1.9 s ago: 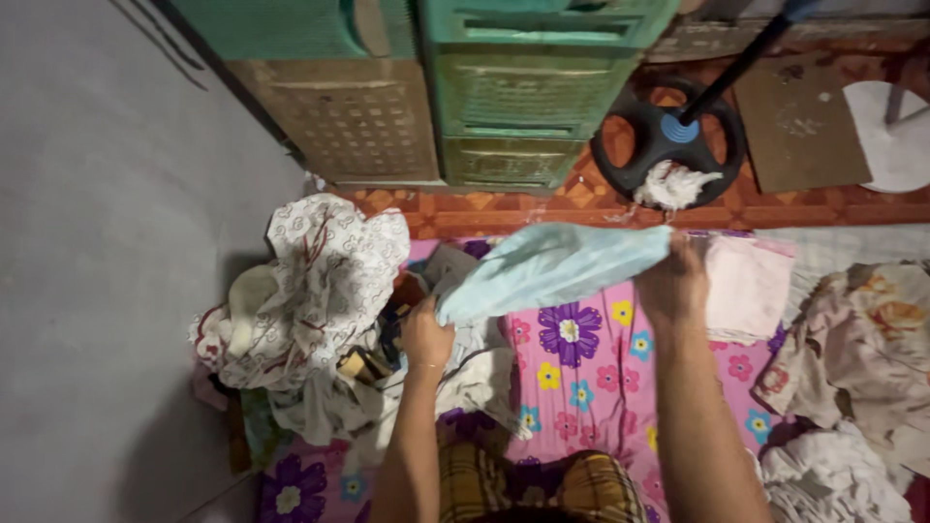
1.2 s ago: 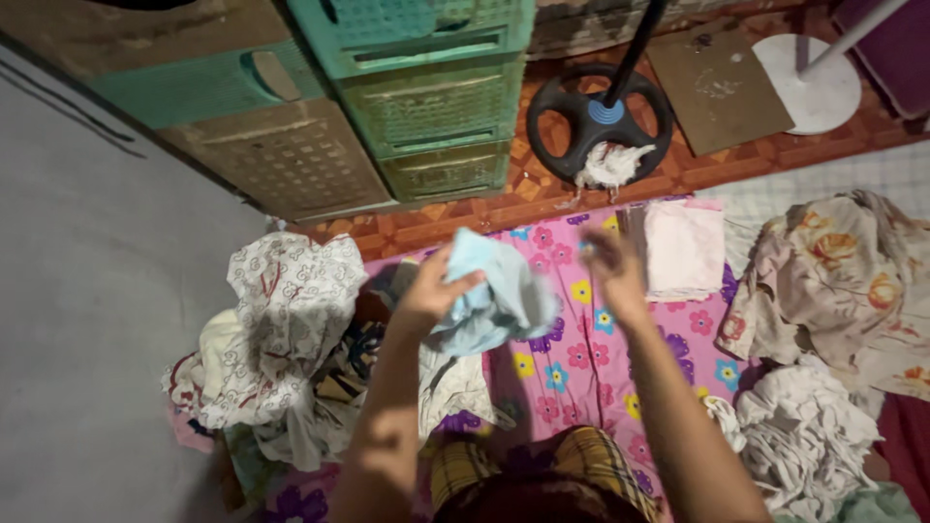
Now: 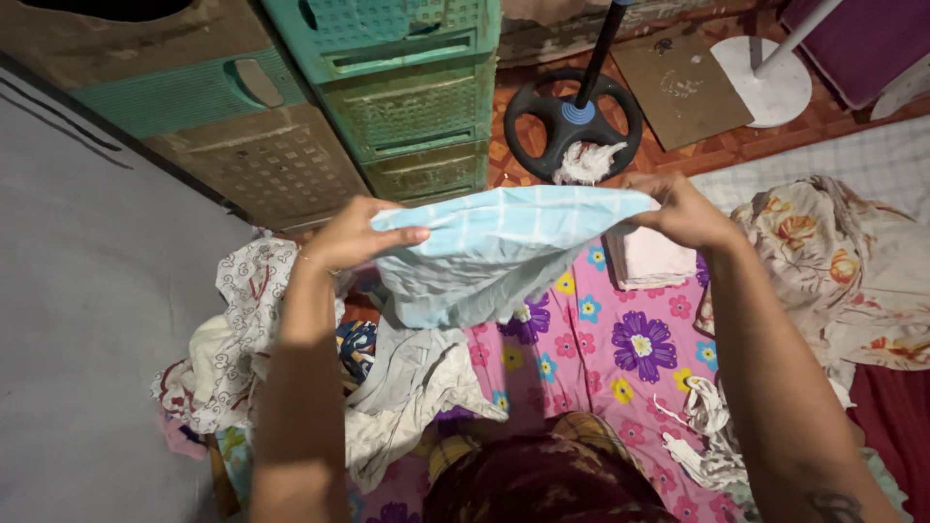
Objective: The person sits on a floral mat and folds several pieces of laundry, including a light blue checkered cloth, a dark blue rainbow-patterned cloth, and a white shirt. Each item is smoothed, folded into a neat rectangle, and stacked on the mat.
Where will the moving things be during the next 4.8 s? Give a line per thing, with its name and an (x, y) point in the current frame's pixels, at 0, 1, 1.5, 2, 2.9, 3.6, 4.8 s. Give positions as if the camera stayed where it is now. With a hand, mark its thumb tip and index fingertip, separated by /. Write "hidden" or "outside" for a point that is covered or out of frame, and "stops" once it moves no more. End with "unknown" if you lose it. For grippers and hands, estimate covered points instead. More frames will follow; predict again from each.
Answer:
light blue checkered cloth: (494, 247) (557, 258) (561, 262) (545, 265) (484, 308) (440, 272) (624, 248)
left hand: (424, 241)/(418, 228) (501, 252)/(500, 230) (537, 268)/(531, 251) (468, 270)/(470, 262) (281, 169)/(292, 166) (328, 210)/(336, 196) (540, 337)/(521, 323)
right hand: (623, 222)/(614, 216) (610, 206)/(621, 197) (619, 231)/(604, 206) (631, 243)/(636, 232) (605, 351)/(598, 341) (630, 241)/(629, 233) (707, 128)/(688, 133)

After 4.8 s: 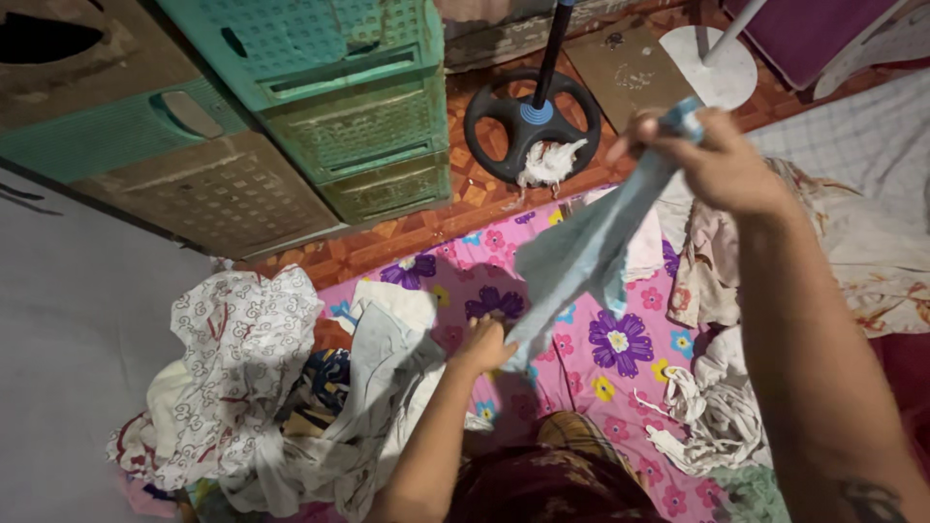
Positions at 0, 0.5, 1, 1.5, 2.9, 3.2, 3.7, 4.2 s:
light blue checkered cloth: (589, 254) (569, 290) (557, 276) (557, 266) (503, 330) (506, 354) (504, 354) (511, 340)
left hand: (517, 347)/(497, 334) (419, 315)/(416, 304) (359, 304)/(353, 294) (360, 259)/(352, 254) (317, 448)/(326, 433) (351, 463)/(346, 455) (357, 404)/(355, 396) (361, 326)/(359, 319)
right hand: (652, 136)/(635, 142) (714, 121)/(697, 141) (731, 164)/(710, 179) (766, 174)/(759, 189) (680, 336)/(669, 343) (667, 377)/(674, 409) (638, 372)/(657, 357) (651, 293)/(654, 303)

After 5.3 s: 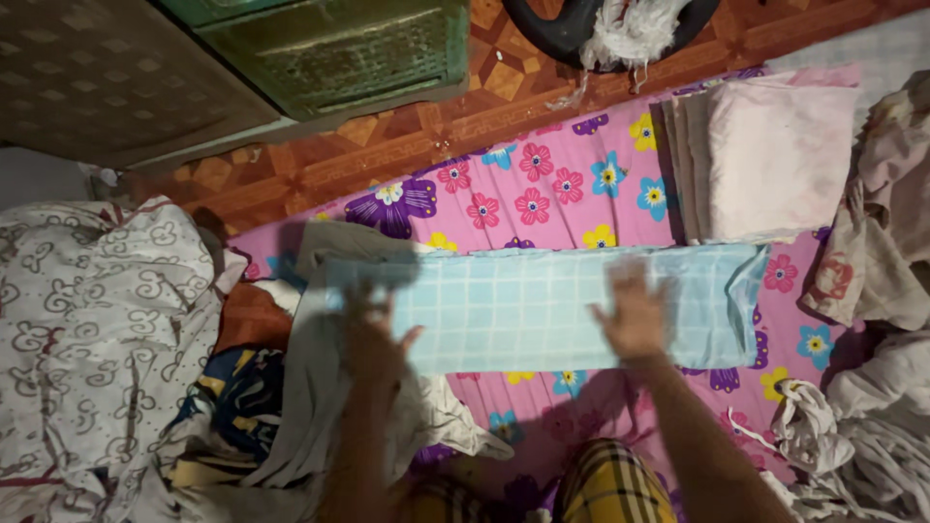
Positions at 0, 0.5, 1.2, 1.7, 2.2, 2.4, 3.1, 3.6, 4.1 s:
light blue checkered cloth: (541, 309) (543, 313) (545, 308) (549, 311) (561, 308) (563, 310) (566, 310) (544, 309) (598, 311)
left hand: (425, 326)/(395, 282) (365, 306)/(326, 297) (375, 289)/(365, 284) (389, 277)/(385, 271) (412, 259)/(406, 251) (400, 250)/(382, 235) (410, 250)/(397, 235) (359, 253)/(349, 241) (484, 234)/(476, 224)
right hand: (592, 309)/(614, 265) (632, 324)/(669, 293) (349, 381)/(368, 328) (350, 371)/(386, 339) (433, 330)/(442, 319) (425, 348)/(441, 327) (411, 374)/(416, 349) (363, 412)/(362, 383) (534, 369)/(543, 340)

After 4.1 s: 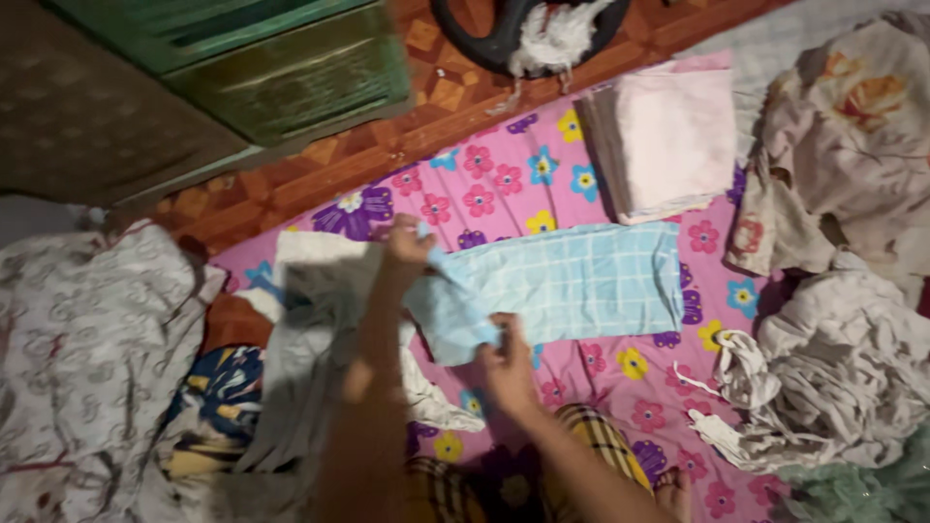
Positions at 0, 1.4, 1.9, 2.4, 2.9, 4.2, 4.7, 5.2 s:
light blue checkered cloth: (538, 291) (567, 293) (573, 291) (575, 292) (545, 313) (569, 308) (567, 312) (667, 170)
left hand: (432, 237)/(423, 230) (533, 311)/(520, 271) (478, 273)/(446, 261) (481, 270)/(475, 273) (470, 278)/(460, 276) (560, 293)/(546, 255) (557, 331)/(539, 312) (644, 204)/(608, 163)
right hand: (485, 348)/(490, 321) (573, 303)/(581, 261) (527, 333)/(536, 290) (499, 353)/(501, 319) (513, 372)/(510, 351) (585, 300)/(607, 266) (596, 319)/(599, 318) (719, 181)/(734, 162)

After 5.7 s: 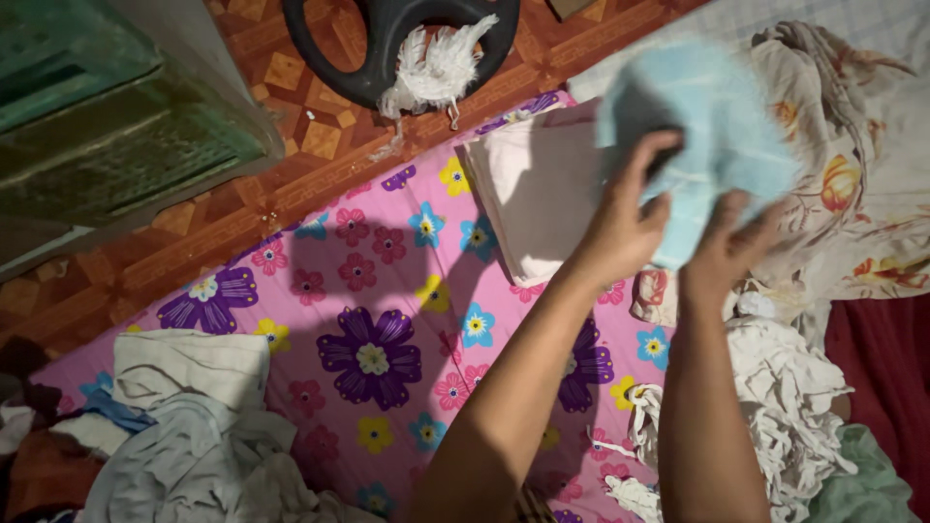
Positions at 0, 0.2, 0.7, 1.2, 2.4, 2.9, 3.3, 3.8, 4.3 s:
light blue checkered cloth: (697, 145) (741, 125) (567, 177) (543, 181) stops
dark blue rainbow-patterned cloth: outside outside outside outside outside outside outside (300, 518) (259, 500)
left hand: (669, 193)/(674, 138) (623, 204)/(606, 145) (507, 231)/(475, 188) (363, 354)/(332, 320) outside outside outside outside outside
right hand: (738, 193)/(788, 182) (754, 197)/(808, 186) (601, 219)/(647, 196) (412, 304)/(443, 264) outside outside (241, 518)/(228, 501) outside (414, 408)/(392, 393)

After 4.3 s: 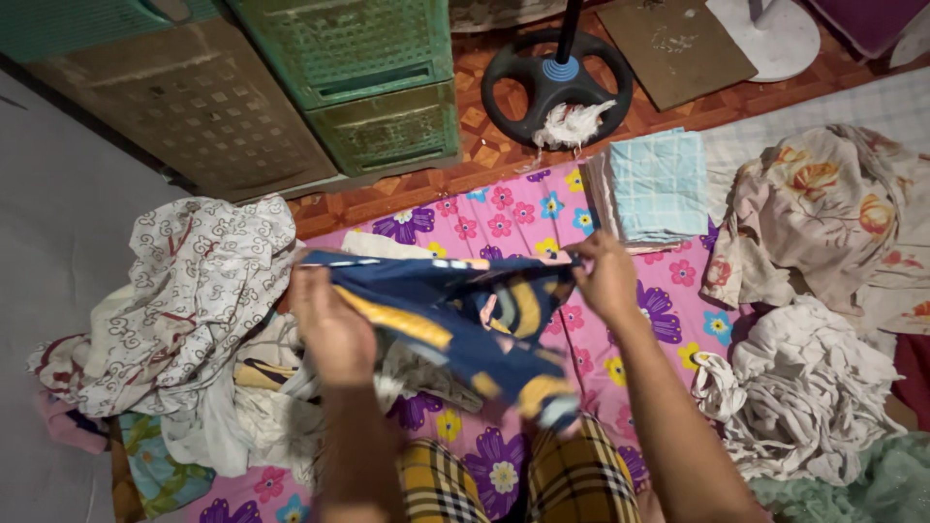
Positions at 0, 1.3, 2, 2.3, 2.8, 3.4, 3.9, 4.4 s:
dark blue rainbow-patterned cloth: (458, 320) (454, 292) (503, 216) (499, 302) (497, 353) (482, 317) (477, 314) (476, 305)
left hand: (317, 266)/(315, 247) (172, 205)/(176, 203) (137, 254)/(136, 247) (238, 367)/(253, 370) (297, 425)/(300, 421) (292, 293)/(294, 294) (299, 272)/(295, 268) (371, 265)/(356, 258)
right hand: (575, 265)/(565, 251) (632, 277)/(637, 269) (856, 211)/(849, 190) (761, 309)/(749, 302) (695, 392)/(695, 400) (679, 302)/(673, 303) (651, 278)/(650, 277) (629, 282)/(639, 272)

